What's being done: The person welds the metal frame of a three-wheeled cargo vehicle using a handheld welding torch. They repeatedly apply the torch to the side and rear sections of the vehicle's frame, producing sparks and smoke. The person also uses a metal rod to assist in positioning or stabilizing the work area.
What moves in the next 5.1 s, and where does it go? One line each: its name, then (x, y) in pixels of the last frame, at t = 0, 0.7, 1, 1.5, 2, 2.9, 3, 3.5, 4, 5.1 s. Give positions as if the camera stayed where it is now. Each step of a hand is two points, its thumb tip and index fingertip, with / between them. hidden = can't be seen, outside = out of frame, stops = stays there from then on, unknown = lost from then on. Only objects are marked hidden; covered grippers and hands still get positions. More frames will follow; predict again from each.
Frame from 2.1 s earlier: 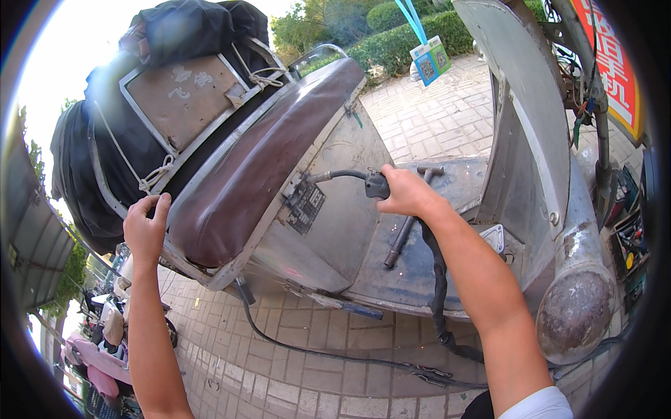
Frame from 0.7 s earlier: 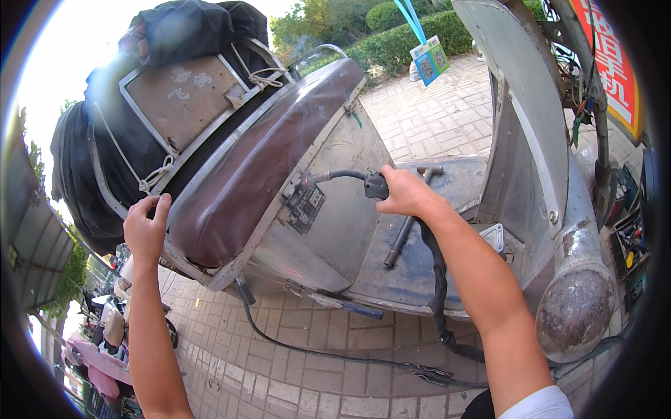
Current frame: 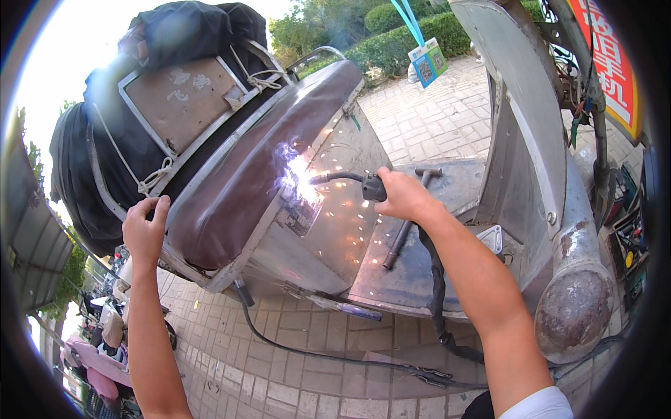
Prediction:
black welding torch: (373, 188) (395, 217) (407, 225) (396, 213) (374, 134) (371, 144) (371, 143) (372, 142) (373, 147) (379, 146)
left hand: (164, 198)/(157, 204) (143, 206)/(127, 207) (153, 220)/(137, 215) (153, 218)/(144, 201) (150, 208)/(154, 205) (148, 195)/(154, 208) stops
right hand: (379, 205)/(385, 183) (382, 235)/(395, 225) (391, 238)/(399, 235) (384, 208)/(393, 215) (373, 128)/(374, 141) (371, 137)/(370, 152) (370, 137)/(370, 152) (375, 134)/(371, 149) (376, 139)/(372, 154) (382, 135)/(374, 148)

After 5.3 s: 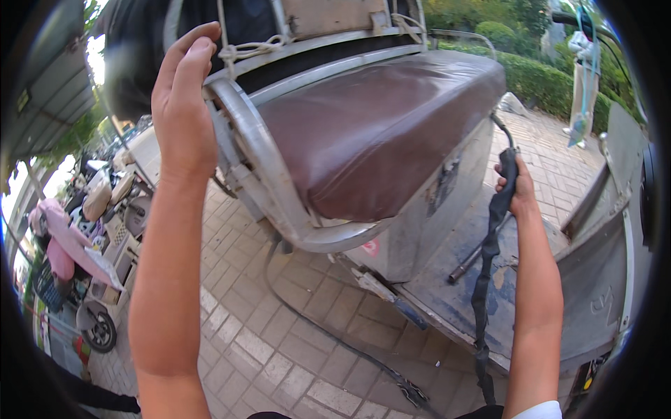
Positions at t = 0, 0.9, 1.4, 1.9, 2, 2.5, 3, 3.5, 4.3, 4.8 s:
welding ground clamp: (281, 242) (285, 220) (283, 224) (278, 247) (278, 247) hidden hidden hidden hidden hidden
left hand: (198, 58)/(216, 51) (292, 232)/(292, 242) (290, 231)/(290, 240) (295, 263)/(289, 259) (281, 274)/(283, 269) (254, 49)/(254, 73) (254, 50)/(249, 82) (251, 51)/(247, 83) (244, 53)/(241, 84) (243, 53)/(241, 84)

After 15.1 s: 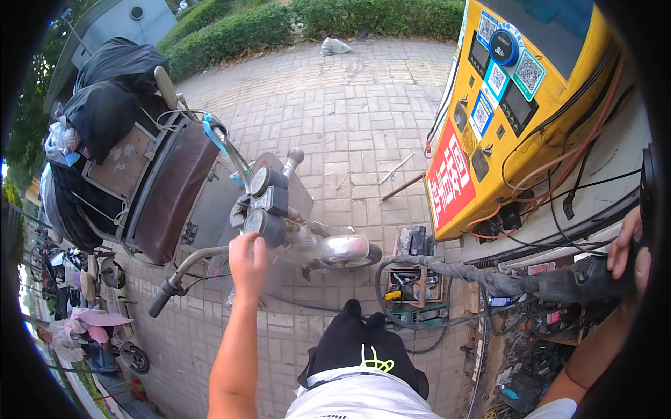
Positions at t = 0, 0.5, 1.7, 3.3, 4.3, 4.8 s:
black welding torch: (608, 274) (606, 154) (421, 103) (329, 144) (291, 143) (295, 168)
left hand: (265, 241)/(261, 235) (270, 202)/(263, 196) (249, 261)/(251, 263) (336, 137)/(341, 143) (306, 122)/(305, 136) (303, 154)/(307, 165)
right hand: (629, 250)/(631, 188) (580, 175)/(585, 152) (413, 107)/(418, 105) (354, 60)/(358, 62) (288, 145)/(292, 146) (283, 174)/(281, 175)

